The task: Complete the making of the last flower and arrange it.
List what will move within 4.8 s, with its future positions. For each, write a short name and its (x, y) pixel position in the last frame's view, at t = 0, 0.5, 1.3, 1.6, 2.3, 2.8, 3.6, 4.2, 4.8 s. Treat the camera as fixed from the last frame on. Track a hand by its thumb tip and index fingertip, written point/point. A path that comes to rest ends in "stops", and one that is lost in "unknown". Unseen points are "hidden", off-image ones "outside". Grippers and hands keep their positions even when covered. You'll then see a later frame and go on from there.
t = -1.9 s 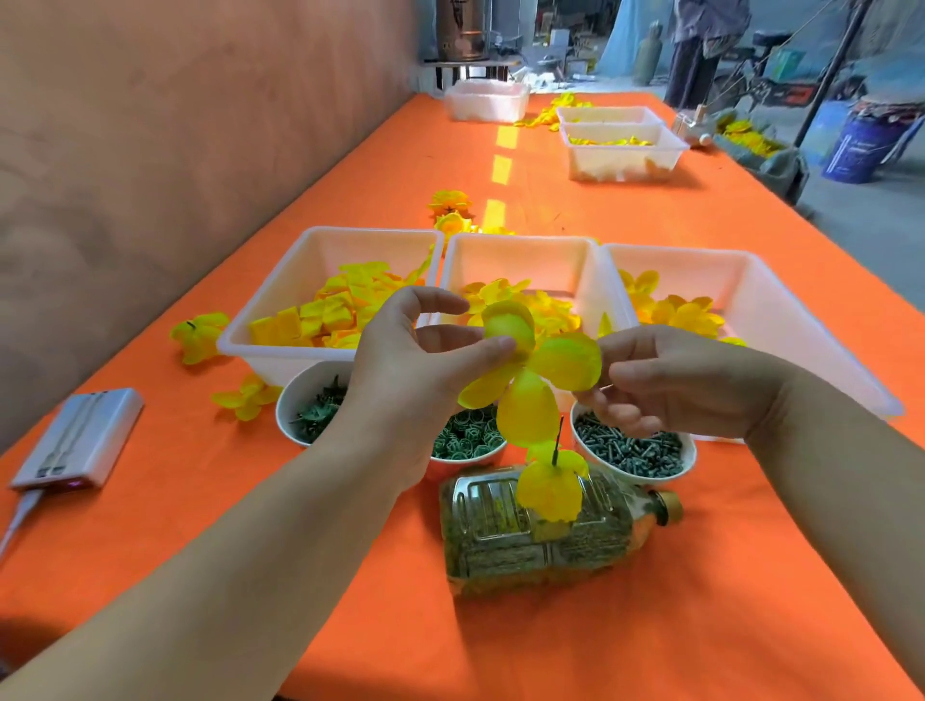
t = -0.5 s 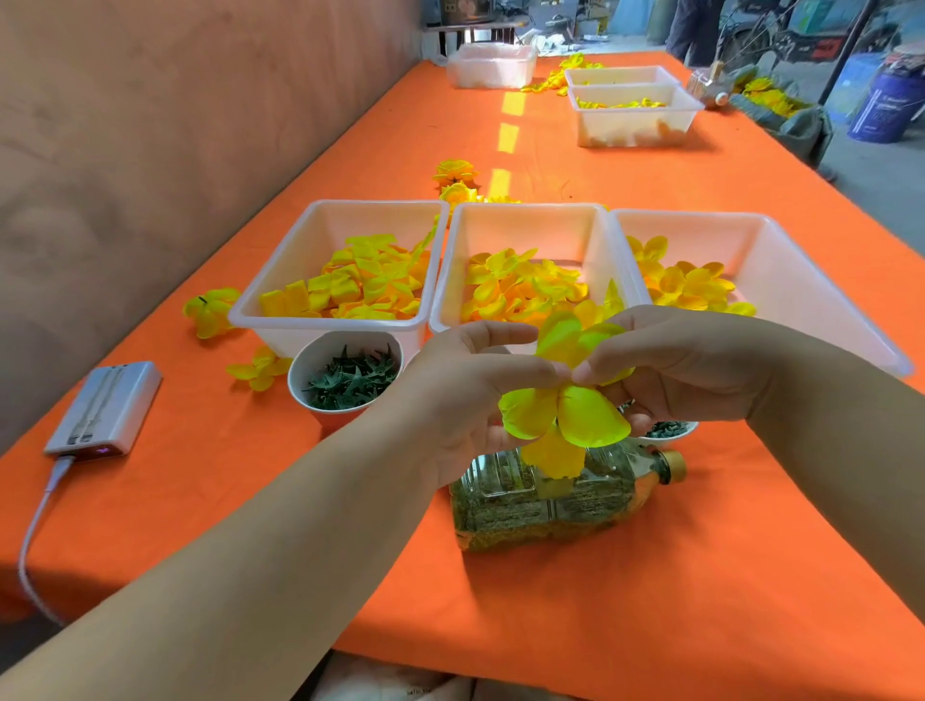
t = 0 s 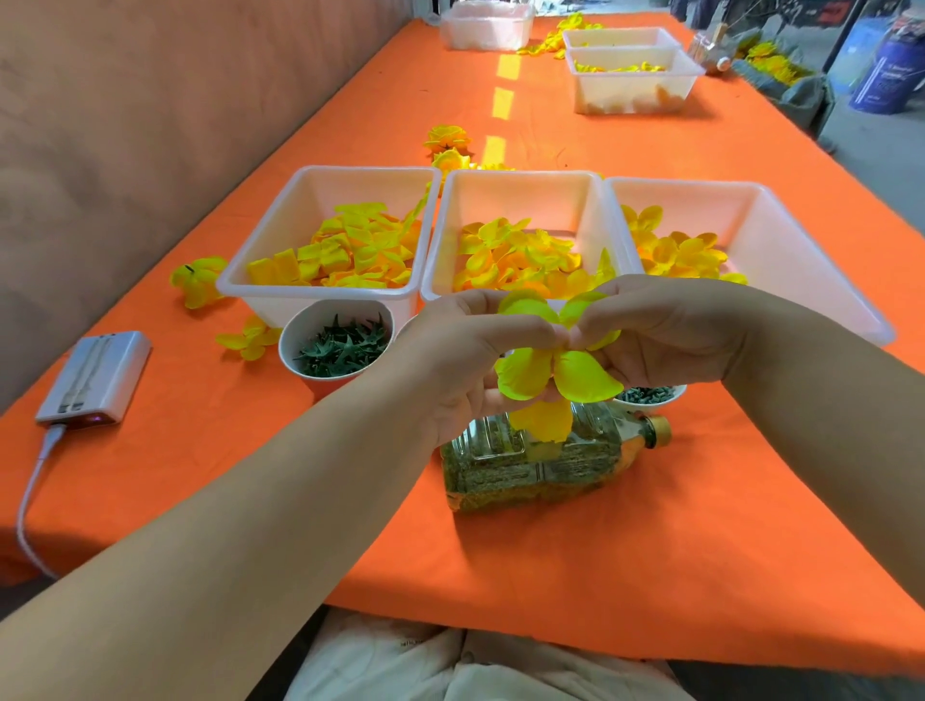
yellow rounded petal layer: (556, 351) (552, 354) (544, 379) (543, 389) (545, 397) (546, 400) (543, 416) (540, 422) (540, 408)
left hand: (567, 344)/(545, 310) (545, 350)/(549, 325) (547, 359)/(553, 321) (534, 384)/(554, 328) (540, 382)/(561, 330) (534, 389)/(557, 334) (534, 385)/(544, 345) (481, 308)/(486, 301) (353, 252)/(375, 240)
right hand: (564, 349)/(535, 358) (554, 358)/(545, 359) (554, 388)/(546, 387) (550, 396)/(554, 390) (545, 393)/(576, 389) (548, 396)/(563, 392) (543, 392)/(548, 388) (531, 400)/(531, 390) (531, 394)/(527, 389)

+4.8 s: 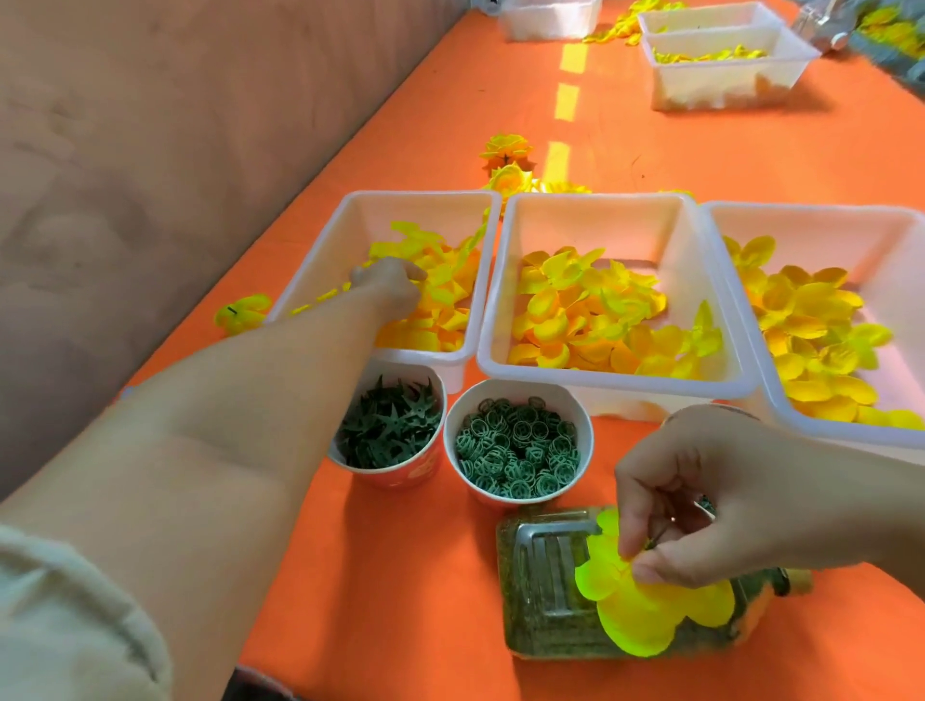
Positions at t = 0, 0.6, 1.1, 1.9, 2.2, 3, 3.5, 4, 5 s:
yellow rounded petal layer: (647, 593) (650, 597) (647, 594) (655, 607) (651, 605) (653, 607) (662, 625) (651, 607) (643, 599)
yellow pointed petal layer: hidden (406, 254) (380, 233) (671, 486) (677, 513) (647, 545) (698, 533) (673, 526) (673, 545)
left hand: (401, 294)/(425, 277) (403, 271)/(371, 229) (388, 251)/(381, 251) (635, 489)/(640, 492) (653, 512)/(662, 514) (672, 534)/(665, 499) (646, 501)/(667, 488) (597, 485)/(651, 476) (671, 522)/(665, 509)
right hand: (635, 571)/(626, 552) (639, 574)/(625, 551) (629, 565)/(632, 558) (634, 577)/(618, 550) (635, 579)/(610, 537) (646, 576)/(632, 558) (655, 601)/(621, 530) (639, 586)/(619, 526) (630, 557)/(645, 533)

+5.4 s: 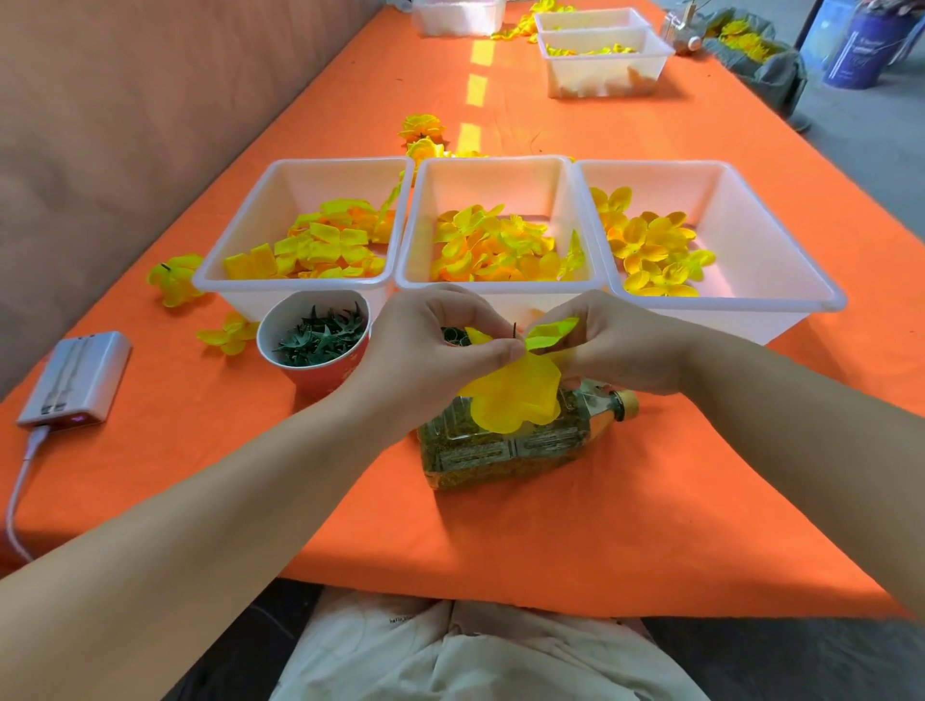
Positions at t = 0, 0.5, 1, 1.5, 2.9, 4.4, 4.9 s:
yellow pointed petal layer: (519, 361) (518, 372) (519, 381) (512, 377) (506, 391) stops
left hand: (520, 346)/(512, 343) (521, 356)/(513, 352) (517, 362)/(514, 351) (501, 366)/(501, 335) (495, 374)/(503, 362) (369, 230)/(388, 227) unknown
right hand: (521, 370)/(535, 381) (552, 373)/(502, 348) (515, 354)/(510, 340) (513, 358)/(511, 343) (506, 371)/(506, 366) (507, 382)/(499, 371) (506, 382)/(499, 371)

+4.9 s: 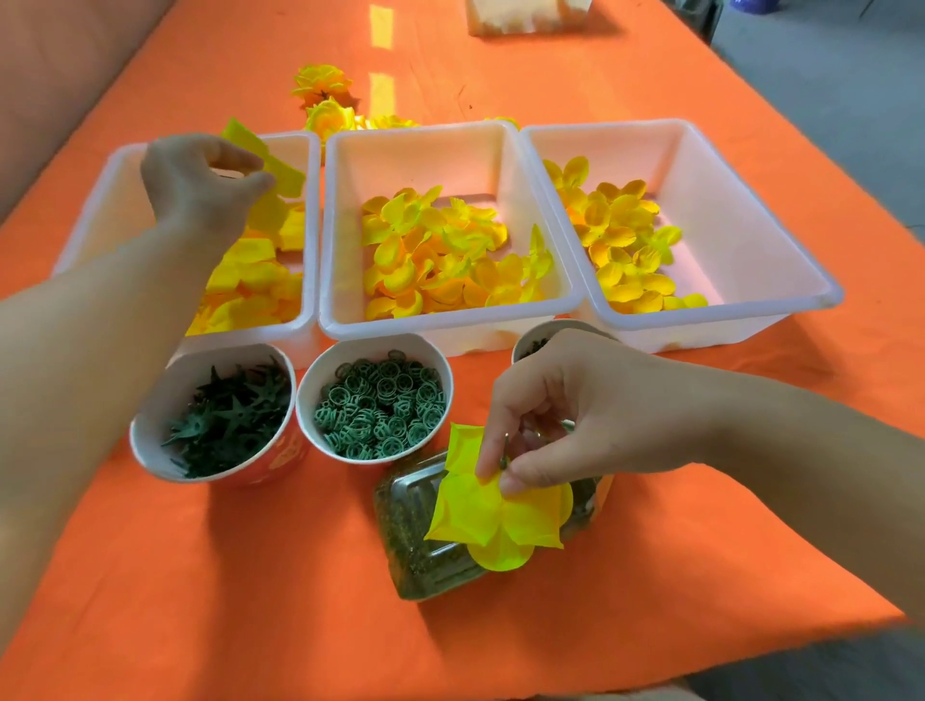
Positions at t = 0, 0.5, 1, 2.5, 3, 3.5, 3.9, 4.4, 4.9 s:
yellow pointed petal layer: (493, 499) (498, 500) (502, 513) (513, 516) (514, 515) (522, 525) (531, 537) stops
yellow pointed petal layer: hidden (285, 256) (498, 364) (536, 446) (523, 441) (525, 441) (520, 452) (510, 456) (513, 462)
right hand: (496, 487)/(485, 476) (499, 486)/(517, 485) (493, 487)/(505, 504) (501, 488)/(528, 472) (498, 491)/(499, 461) (500, 484)/(514, 472) (514, 505)/(519, 491) (517, 493)/(530, 487) (523, 496)/(507, 484)

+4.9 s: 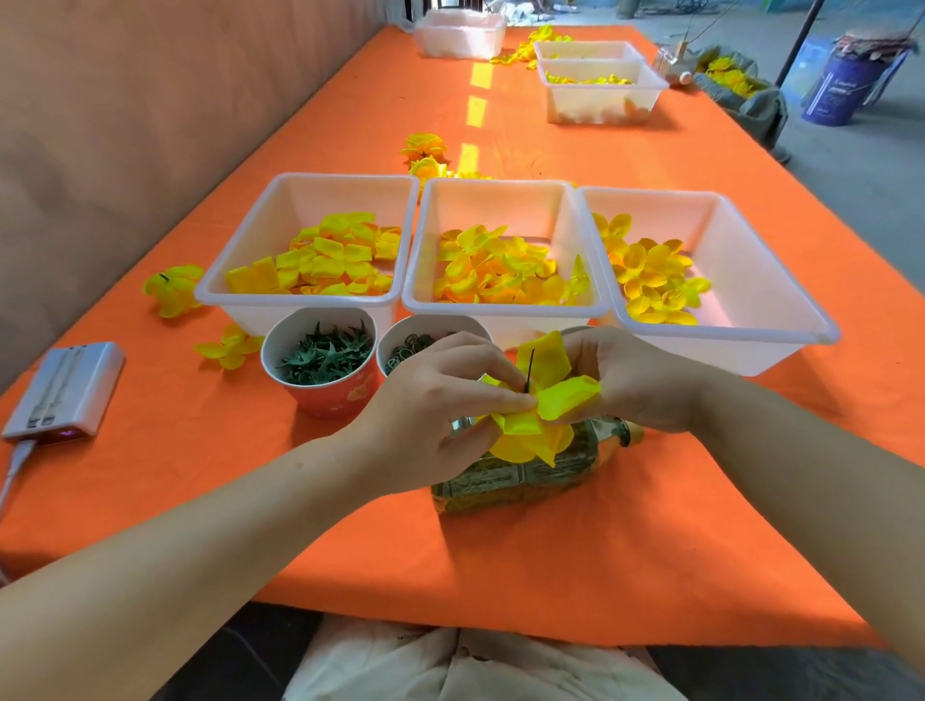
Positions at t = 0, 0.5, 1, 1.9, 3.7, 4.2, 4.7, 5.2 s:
yellow pointed petal layer: (535, 392) (533, 400) (535, 412) (531, 421) (530, 417) (525, 420) (533, 431) (529, 428)
yellow pointed petal layer: hidden hidden hidden hidden hidden (496, 279) (530, 329) (548, 353)
left hand: (493, 406)/(525, 398) (488, 407)/(526, 400) (491, 434)/(527, 403) (465, 403)/(511, 412) unknown
right hand: (539, 417)/(528, 399) (535, 418)/(532, 403) (567, 354)/(556, 335) (524, 410)/(524, 402) (522, 403)/(512, 398) (521, 407)/(531, 410) (519, 406)/(515, 379) (522, 404)/(517, 390)

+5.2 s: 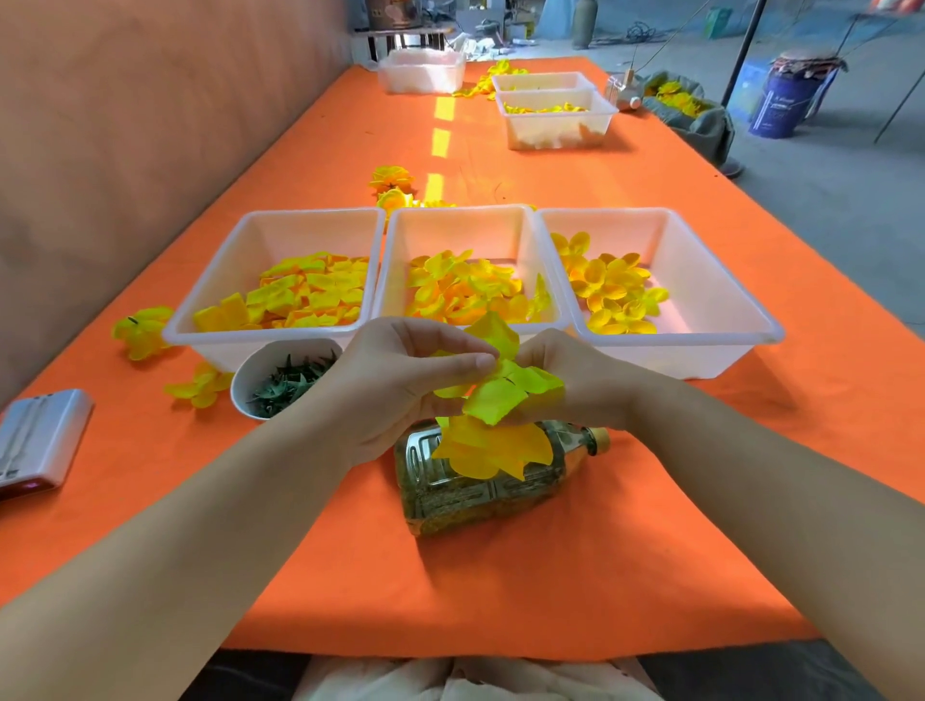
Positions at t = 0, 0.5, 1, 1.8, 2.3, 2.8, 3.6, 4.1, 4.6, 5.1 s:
yellow pointed petal layer: (500, 370) (495, 390) (494, 397) (490, 410) (492, 422) (473, 424) stops
left hand: (493, 374)/(496, 362) (501, 387)/(486, 390) (504, 392)/(484, 403) (499, 412)/(487, 410) (498, 416)/(474, 418) (422, 369)/(422, 384) (458, 462)/(431, 413) (303, 357)/(307, 352) (315, 379)/(325, 387) (301, 361)/(314, 357)
right hand: (481, 420)/(479, 408) (500, 416)/(489, 410) (498, 414)/(516, 420) (510, 391)/(481, 370) (518, 370)/(498, 366) (483, 416)/(477, 410) (467, 416)/(477, 411) (476, 425)/(473, 417) stops

